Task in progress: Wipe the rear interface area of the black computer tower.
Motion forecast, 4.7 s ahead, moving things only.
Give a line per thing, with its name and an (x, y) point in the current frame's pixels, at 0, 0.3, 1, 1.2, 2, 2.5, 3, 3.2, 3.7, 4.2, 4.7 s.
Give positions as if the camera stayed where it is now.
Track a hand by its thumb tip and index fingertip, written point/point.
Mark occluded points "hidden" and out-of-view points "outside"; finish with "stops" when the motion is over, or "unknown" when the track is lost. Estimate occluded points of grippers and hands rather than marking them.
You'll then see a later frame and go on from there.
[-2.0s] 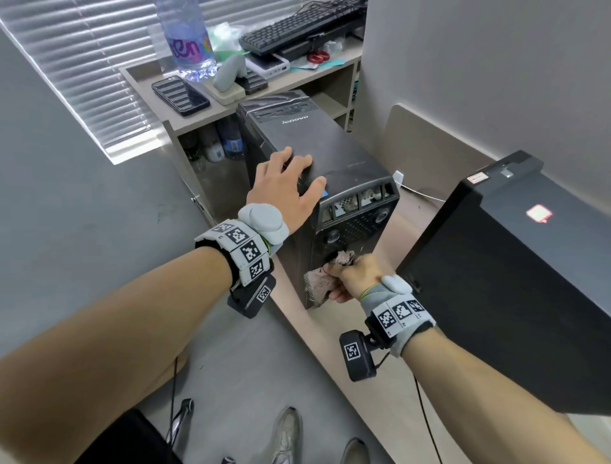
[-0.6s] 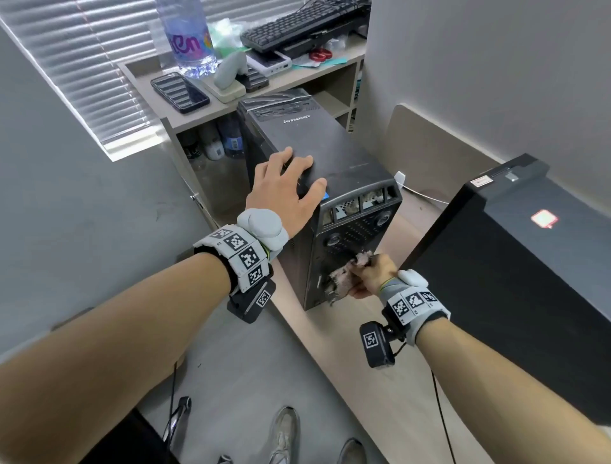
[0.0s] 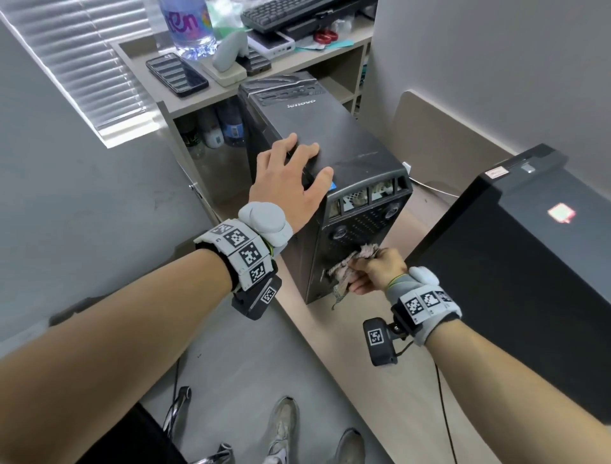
pinkish-brown cleaning cloth: (346, 271) (320, 291) (307, 285) (298, 292) (334, 285) (340, 288) (344, 291) (309, 309) (363, 267) (367, 260) (358, 274)
right hand: (352, 269)/(354, 279) (324, 284)/(328, 295) (313, 275)/(316, 287) (301, 288)/(310, 304) (343, 283)/(339, 290) (350, 285)/(346, 286) (348, 291)/(346, 287) (322, 302)/(316, 302) (368, 262)/(361, 264) (378, 252)/(372, 261) (364, 270)/(359, 272)

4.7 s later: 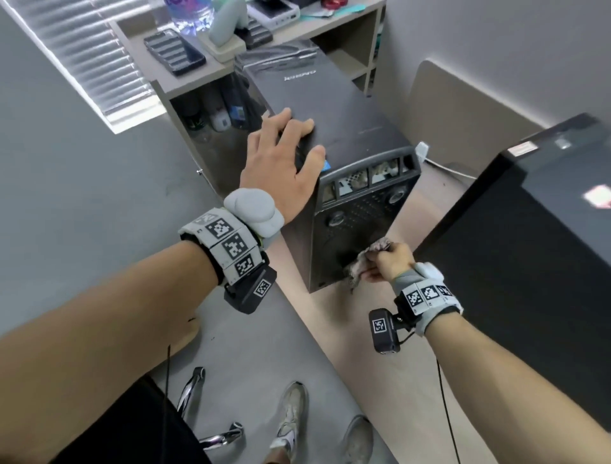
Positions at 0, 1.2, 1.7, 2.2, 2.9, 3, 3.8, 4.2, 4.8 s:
pinkish-brown cleaning cloth: (364, 262) (309, 282) (363, 258) (321, 290) (315, 289) (331, 281) (390, 219) (390, 206) (391, 209)
right hand: (370, 259)/(365, 260) (316, 275)/(313, 286) (370, 254)/(368, 259) (329, 285)/(326, 287) (322, 291)/(318, 296) (342, 289)/(337, 290) (404, 218)/(403, 217) (392, 186)/(400, 200) (392, 189)/(395, 204)

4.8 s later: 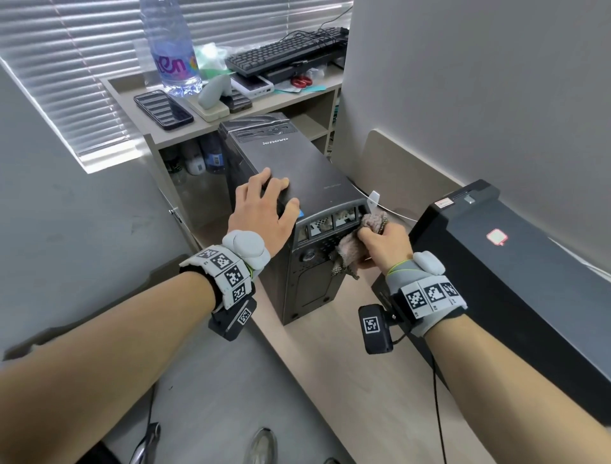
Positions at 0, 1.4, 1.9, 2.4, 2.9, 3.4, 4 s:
pinkish-brown cleaning cloth: (354, 247) (338, 256) (293, 313) (302, 319) (326, 300) (353, 251) outside
left hand: (292, 200)/(285, 185) (297, 199)/(289, 184) (298, 198)/(291, 183) (296, 199)/(290, 185) (297, 200)/(290, 184) (297, 199)/(290, 183) (463, 408)/(453, 412)
right hand: (354, 232)/(357, 242) (343, 248)/(347, 258) (299, 308)/(302, 313) (312, 312)/(313, 307) (334, 289)/(331, 284) (365, 246)/(363, 247) outside

